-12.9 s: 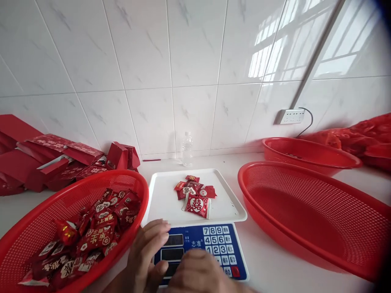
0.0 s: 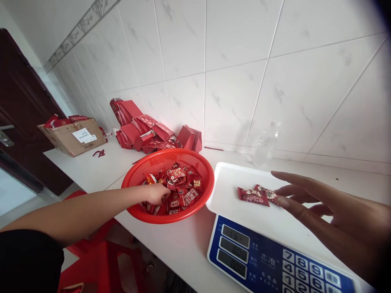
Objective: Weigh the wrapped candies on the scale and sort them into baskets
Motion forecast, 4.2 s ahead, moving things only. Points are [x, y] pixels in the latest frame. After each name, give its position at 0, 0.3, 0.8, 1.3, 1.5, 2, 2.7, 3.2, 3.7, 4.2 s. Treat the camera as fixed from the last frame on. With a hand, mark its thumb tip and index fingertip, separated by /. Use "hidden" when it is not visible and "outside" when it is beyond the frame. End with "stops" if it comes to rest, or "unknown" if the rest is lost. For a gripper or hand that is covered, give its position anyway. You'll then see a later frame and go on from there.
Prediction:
large bright red candy packet: hidden hidden hidden hidden hidden hidden [174, 178] [170, 167] hidden hidden
left hand: [163, 207]/[167, 202] [173, 182]/[174, 177] [176, 176]/[183, 159] [172, 186]/[177, 179] [180, 179]/[180, 172] [179, 185]/[175, 186] [177, 187]/[181, 175] [173, 171]/[177, 162] [188, 159]/[183, 164] [195, 169]/[189, 168]

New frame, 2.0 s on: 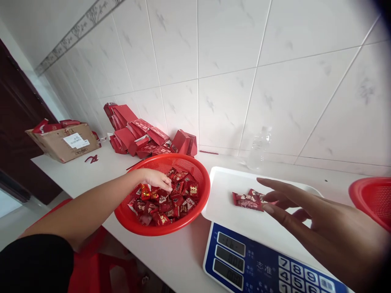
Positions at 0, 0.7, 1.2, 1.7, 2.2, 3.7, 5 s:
large bright red candy packet: hidden [168, 184] [164, 173] hidden hidden [319, 241] [319, 241]
left hand: [174, 192]/[169, 193] [172, 193]/[176, 181] [168, 177]/[172, 167] [182, 164]/[177, 169] [190, 174]/[184, 173] [269, 176]/[255, 169] [185, 186]/[187, 176]
right hand: [268, 201]/[258, 184] [268, 202]/[258, 186] [270, 200]/[260, 182] [274, 200]/[261, 183] [283, 199]/[268, 183] [317, 185]/[306, 165] [323, 192]/[306, 168]

